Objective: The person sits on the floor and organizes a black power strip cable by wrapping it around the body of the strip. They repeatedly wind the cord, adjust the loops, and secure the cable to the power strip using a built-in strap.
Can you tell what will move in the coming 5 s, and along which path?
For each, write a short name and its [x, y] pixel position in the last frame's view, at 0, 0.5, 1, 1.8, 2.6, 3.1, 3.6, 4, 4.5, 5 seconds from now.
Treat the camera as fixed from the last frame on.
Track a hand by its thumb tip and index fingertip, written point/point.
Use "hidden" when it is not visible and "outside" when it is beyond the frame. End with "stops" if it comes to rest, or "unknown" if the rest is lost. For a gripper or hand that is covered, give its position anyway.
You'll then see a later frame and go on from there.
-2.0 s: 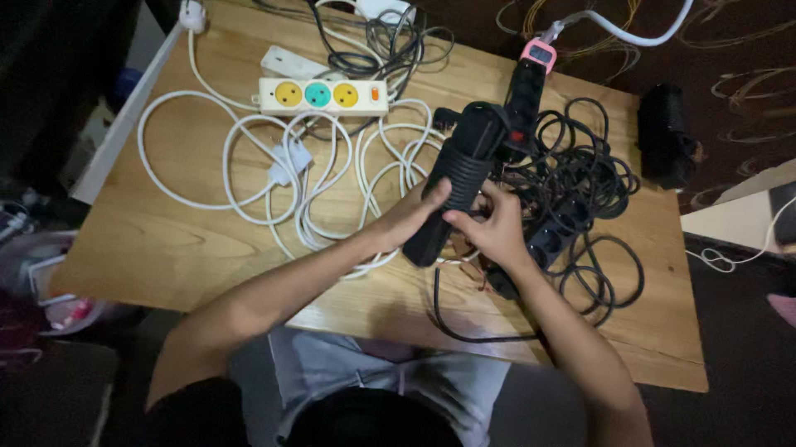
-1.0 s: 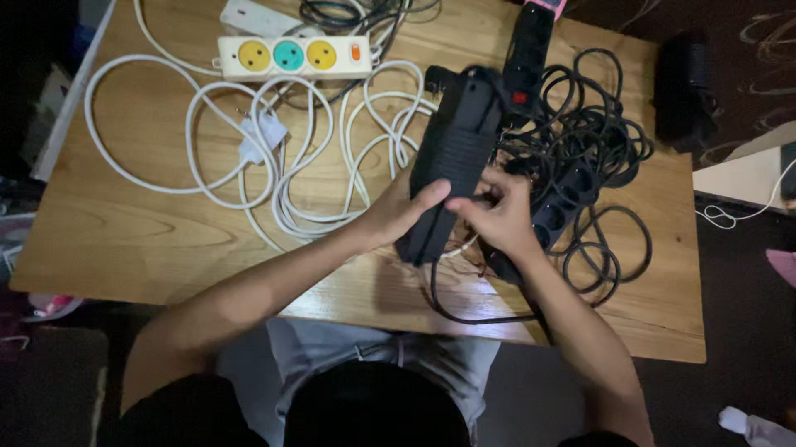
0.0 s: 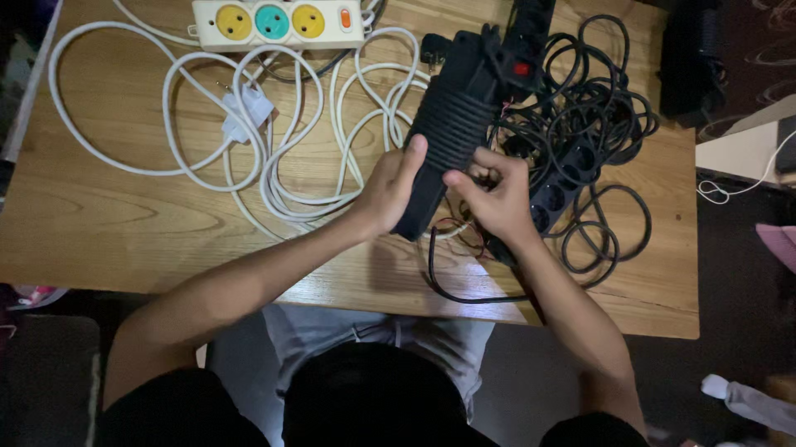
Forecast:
black power strip with cord wound around it: [449, 134] [461, 145] [472, 116] [479, 120] [470, 135] [456, 159] [462, 156] [458, 146] [452, 137] [453, 138]
left hand: [420, 139]/[433, 183] [419, 139]/[448, 173] [444, 218]/[454, 160] [456, 210]/[461, 142] [441, 174]/[444, 86] [421, 205]/[436, 110] [416, 205]/[435, 96] [410, 180]/[426, 95] [417, 183]/[443, 108] [423, 188]/[445, 109]
right hand: [450, 175]/[463, 179] [450, 189]/[450, 168] [457, 177]/[461, 151] [462, 171]/[467, 148] [472, 176]/[466, 153] [480, 201]/[459, 167] [489, 195]/[466, 165] [466, 184]/[459, 166] [439, 180]/[450, 151] [442, 183]/[456, 151]

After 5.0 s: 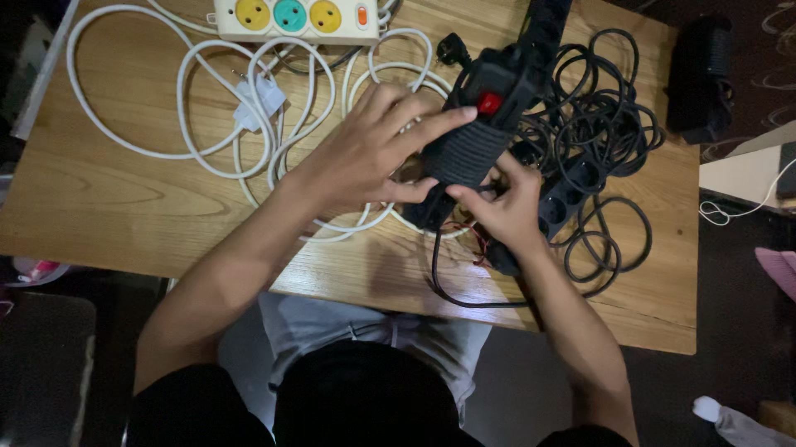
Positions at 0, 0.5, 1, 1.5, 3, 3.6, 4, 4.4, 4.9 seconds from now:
black power strip with cord wound around it: [469, 142] [502, 127] [502, 136] [510, 139] [499, 133] [488, 141] [484, 140] [484, 136] [503, 150]
left hand: [435, 190]/[466, 113] [466, 229]/[475, 144] [458, 242]/[475, 191] [464, 237]/[481, 179] [474, 223]/[488, 143] [467, 172]/[476, 161] [460, 160]/[475, 149] [446, 142]/[462, 140] [453, 153]/[475, 120]
right hand: [453, 186]/[469, 155] [493, 174]/[492, 149] [495, 186]/[488, 165] [492, 188]/[503, 161] [472, 193]/[496, 158] [465, 191]/[480, 167] [470, 186]/[480, 171] [462, 190]/[487, 168] [465, 202]/[479, 164]

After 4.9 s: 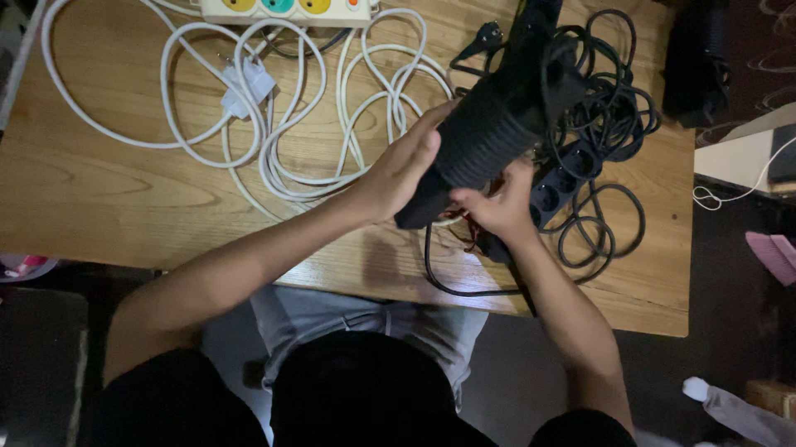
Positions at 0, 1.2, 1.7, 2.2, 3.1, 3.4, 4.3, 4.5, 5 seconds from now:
black power strip with cord wound around it: [488, 134] [479, 113] [489, 116] [482, 145] [487, 148] [496, 113] [482, 109] [480, 118] [480, 117]
left hand: [434, 138]/[459, 104] [455, 196]/[462, 121] [448, 178]/[459, 114] [431, 142]/[471, 146] [428, 136]/[466, 108] [448, 150]/[457, 113] [448, 153]/[457, 121] [428, 147]/[456, 157] [468, 187]/[459, 110]
right hand: [450, 189]/[466, 150] [451, 182]/[472, 151] [450, 171]/[471, 144] [451, 215]/[472, 145] [443, 217]/[476, 139] [447, 169]/[467, 145] [441, 170]/[461, 152] [448, 184]/[461, 151] [446, 173]/[464, 141]

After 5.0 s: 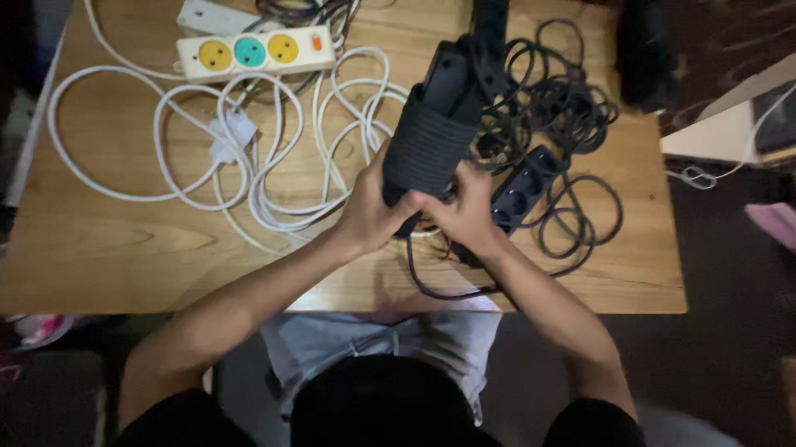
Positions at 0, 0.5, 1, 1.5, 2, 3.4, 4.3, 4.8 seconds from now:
black power strip with cord wound around it: [435, 137] [436, 148] [448, 136] [440, 129] [441, 123] [451, 126] [432, 130] [423, 148]
left hand: [428, 200]/[416, 133] [419, 227]/[428, 159] [434, 232]/[416, 129] [417, 227]/[417, 127] [419, 217]/[418, 125] [395, 155]/[417, 157] [374, 147]/[408, 182] [373, 152]/[419, 184]
right hand: [413, 191]/[428, 160] [415, 221]/[426, 165] [416, 202]/[430, 174] [436, 199]/[430, 163] [423, 182]/[428, 164] [438, 187]/[439, 157] [416, 182]/[439, 178] [406, 209]/[420, 170]

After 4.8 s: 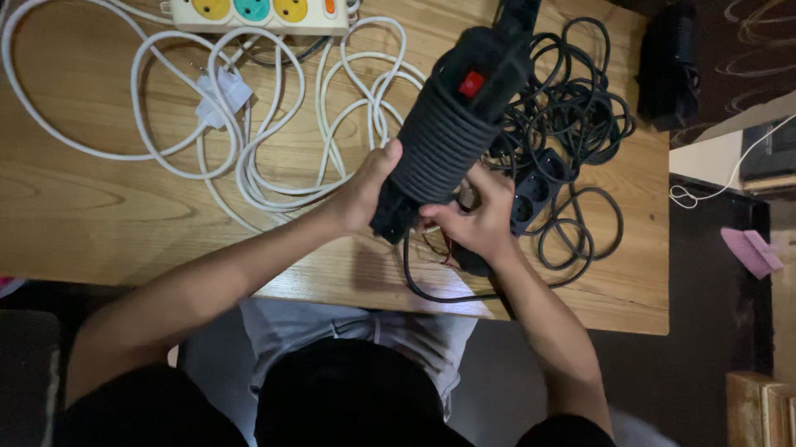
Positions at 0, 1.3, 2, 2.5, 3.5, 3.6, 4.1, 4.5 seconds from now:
black power strip with cord wound around it: [446, 137] [450, 130] [456, 124] [451, 139] [454, 115] [448, 114] [461, 129] [440, 99]
left hand: [393, 135]/[436, 175] [402, 152]/[431, 128] [401, 144]/[421, 165] [396, 125]/[428, 164] [436, 152]/[437, 148] [433, 152]/[436, 147] [419, 156]/[427, 174] [407, 144]/[422, 159]
right hand: [420, 201]/[440, 161] [411, 201]/[437, 164] [416, 191]/[446, 163] [415, 198]/[437, 172] [430, 174]/[456, 172] [426, 177]/[456, 174] [423, 189]/[436, 161] [434, 168]/[428, 152]

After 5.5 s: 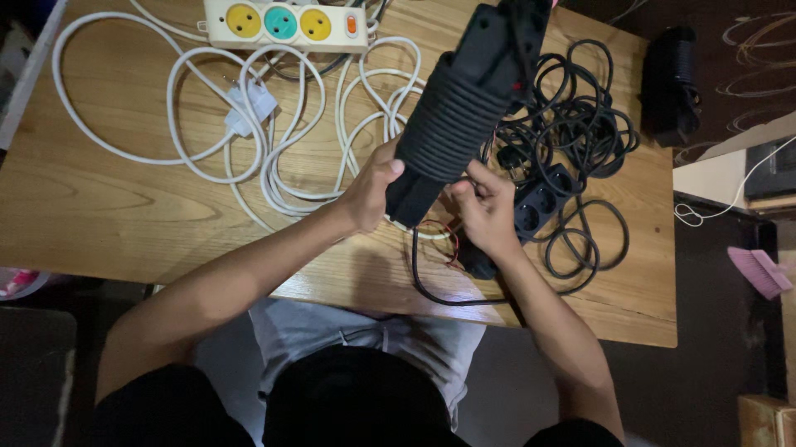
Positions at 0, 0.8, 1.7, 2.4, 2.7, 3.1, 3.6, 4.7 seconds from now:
black power strip with cord wound around it: [453, 119] [477, 156] [493, 116] [475, 115] [445, 112] [444, 106] [433, 96] [382, 75]
left hand: [402, 158]/[440, 147] [411, 160]/[445, 194] [462, 227]/[455, 127] [452, 195]/[453, 128] [433, 152]/[444, 141] [424, 144]/[422, 108] [405, 116]/[434, 143] [357, 83]/[403, 109]
right hand: [457, 180]/[446, 166] [450, 222]/[470, 170] [459, 179]/[460, 168] [449, 176]/[463, 174] [446, 176]/[450, 180] [441, 164]/[450, 156] [442, 165]/[456, 133] [431, 190]/[433, 182]

